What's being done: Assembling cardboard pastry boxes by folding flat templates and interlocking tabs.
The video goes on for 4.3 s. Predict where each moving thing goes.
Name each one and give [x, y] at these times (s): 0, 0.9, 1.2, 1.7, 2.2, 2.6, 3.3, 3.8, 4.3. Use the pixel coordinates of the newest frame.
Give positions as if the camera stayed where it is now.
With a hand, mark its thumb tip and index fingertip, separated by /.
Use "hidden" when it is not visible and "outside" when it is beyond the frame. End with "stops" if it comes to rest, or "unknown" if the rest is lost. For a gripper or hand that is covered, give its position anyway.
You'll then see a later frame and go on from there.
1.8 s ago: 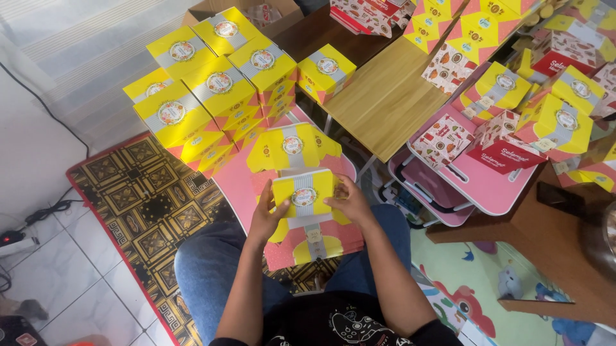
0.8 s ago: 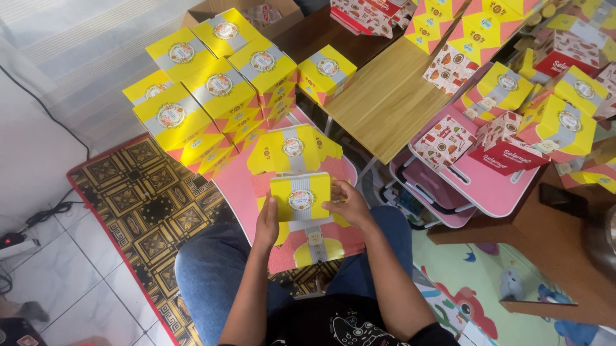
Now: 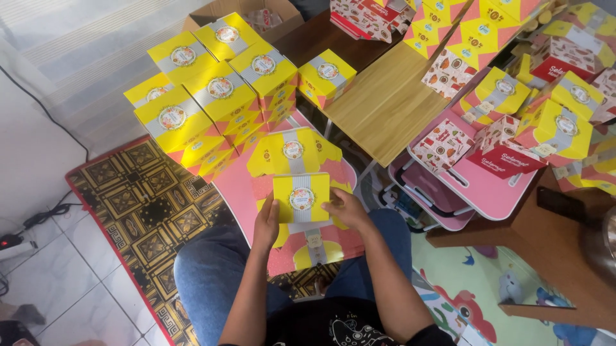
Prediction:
yellow and pink pastry box: [301, 198] [302, 201] [303, 203] [320, 196] [311, 200] [312, 202] [310, 204] stops
left hand: [274, 197]/[273, 193] [288, 228]/[262, 179] [299, 235]/[256, 178] [322, 235]/[278, 178] [296, 219]/[265, 175] [286, 216]/[267, 179] [287, 218]/[270, 181] [282, 219]/[266, 180] [281, 219]/[267, 180]
right hand: [322, 206]/[327, 189] [332, 215]/[339, 179] [335, 215]/[340, 176] [353, 204]/[344, 181] [350, 195]/[338, 176] [346, 191]/[339, 173] [344, 196]/[340, 171] stops

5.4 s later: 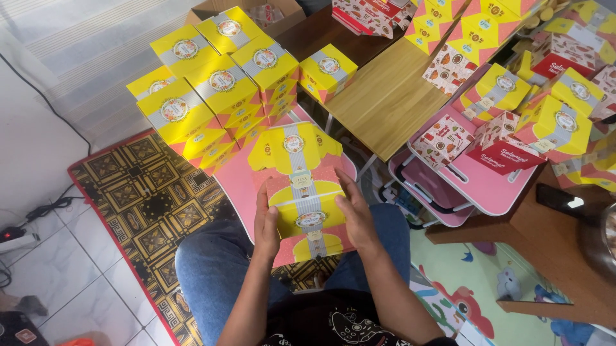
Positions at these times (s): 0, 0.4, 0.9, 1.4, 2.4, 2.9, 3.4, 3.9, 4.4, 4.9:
yellow and pink pastry box: [307, 203] [307, 205] [309, 206] [309, 208] [291, 192] [318, 179] [348, 126] [355, 64] [338, 55] [328, 50]
left hand: [273, 207]/[267, 178] [276, 226]/[267, 179] [291, 214]/[281, 182] [287, 209]/[284, 196] [257, 189]/[254, 191] [273, 195]/[282, 187] [302, 205]/[288, 190] stops
right hand: [336, 195]/[338, 170] [342, 196]/[338, 173] [349, 194]/[336, 178] [351, 197]/[338, 183] [326, 198]/[345, 175] [333, 191]/[359, 178] [368, 134]/[380, 134] [371, 67]/[378, 76] [356, 55]/[362, 66] [345, 52]/[350, 63]

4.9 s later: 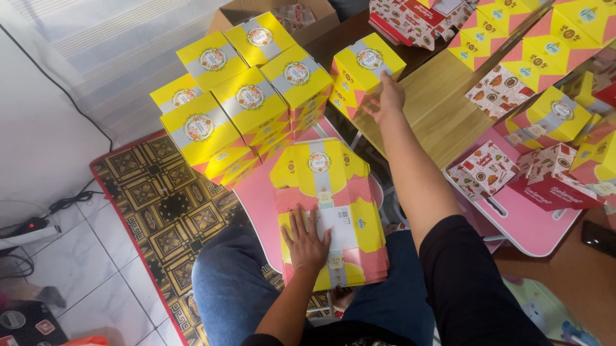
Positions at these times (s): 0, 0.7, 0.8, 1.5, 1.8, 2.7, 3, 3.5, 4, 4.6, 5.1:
yellow and pink pastry box: [368, 66] [355, 59] stops
left hand: [329, 229]/[313, 208] [330, 228]/[313, 208] [329, 228]/[314, 208] [327, 230]/[310, 210] [327, 230]/[311, 210] [328, 230]/[311, 210] [326, 228]/[311, 209] [296, 240]/[275, 223] [289, 240]/[271, 225] [290, 227]/[276, 215] [292, 225]/[308, 217]
right hand: [386, 68]/[389, 78] [371, 64]/[380, 76] [369, 66]/[379, 75] [318, 190]/[317, 169] [313, 183]/[303, 164] [339, 188]/[347, 169] [346, 243]/[355, 219] [338, 260]/[344, 231] [331, 266]/[335, 238] [313, 272]/[326, 235] [343, 271]/[328, 244]

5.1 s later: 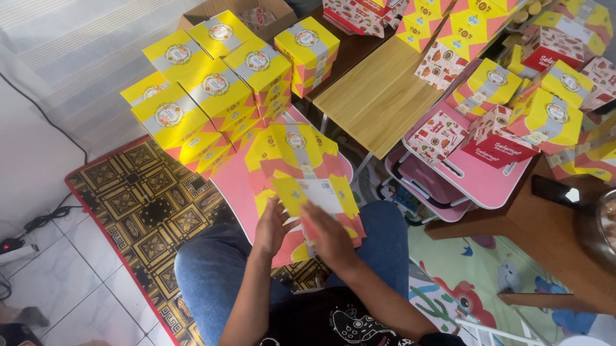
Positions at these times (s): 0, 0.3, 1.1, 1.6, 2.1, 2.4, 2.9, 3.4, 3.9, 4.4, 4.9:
yellow and pink box template with white inside: [308, 189] [344, 158] [295, 204] [284, 196] [287, 188] stops
left hand: [267, 198]/[283, 192] [308, 231]/[303, 208] [270, 235]/[265, 212] [293, 234]/[292, 230] [298, 203]/[299, 185] [300, 199]/[307, 179] [311, 198]/[302, 179] [314, 201]/[295, 180] [304, 201]/[300, 180] [311, 199]/[305, 181] [311, 199]/[304, 180]
right hand: [317, 232]/[300, 206] [371, 194]/[366, 173] [347, 196]/[351, 186] [325, 177]/[338, 154] [320, 210]/[322, 184] [319, 209]/[315, 186] [317, 194]/[310, 185] [306, 168]/[306, 156] [307, 195]/[302, 183] [344, 169]/[346, 150] [332, 170]/[335, 170]

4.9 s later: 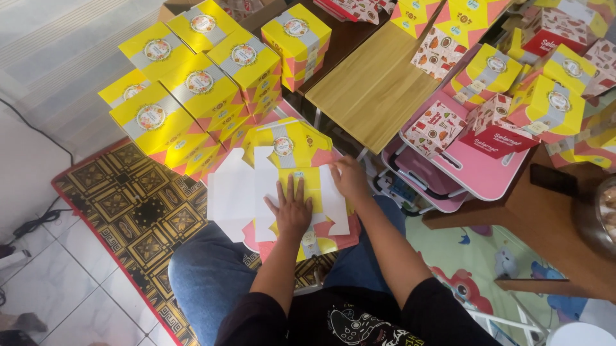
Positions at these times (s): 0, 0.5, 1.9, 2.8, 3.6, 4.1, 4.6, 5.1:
left hand: [309, 199]/[301, 179] [309, 199]/[301, 180] [309, 199]/[301, 180] [296, 202]/[284, 182] [293, 197]/[275, 176] [301, 192]/[289, 171] [303, 194]/[295, 171] [312, 195]/[306, 172]
right hand: [330, 168]/[333, 167] [320, 197]/[321, 175] [333, 190]/[338, 170] [350, 205]/[350, 197] [334, 213]/[332, 199] [345, 199]/[338, 191] [338, 200]/[333, 195] [335, 199]/[330, 195]

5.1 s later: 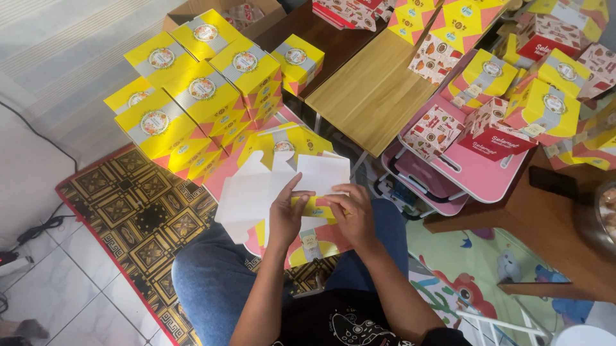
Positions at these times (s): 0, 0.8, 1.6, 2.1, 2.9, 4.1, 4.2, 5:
yellow and pink box template with white inside: [285, 186] [285, 183] [279, 196] [275, 200] [273, 193] [291, 175] [296, 176] [307, 182]
left hand: [307, 197]/[301, 174] [311, 210]/[306, 193] [299, 225]/[302, 225] [289, 198]/[302, 202] [286, 198]/[298, 199] [312, 213]/[314, 201] [306, 217]/[307, 201] [287, 222]/[289, 197]
right hand: [329, 201]/[324, 197] [323, 209]/[319, 207] [329, 184]/[329, 177] [328, 201]/[321, 194] [326, 217]/[324, 212] [318, 227]/[324, 213] [330, 214]/[329, 205] [331, 180]/[334, 153]

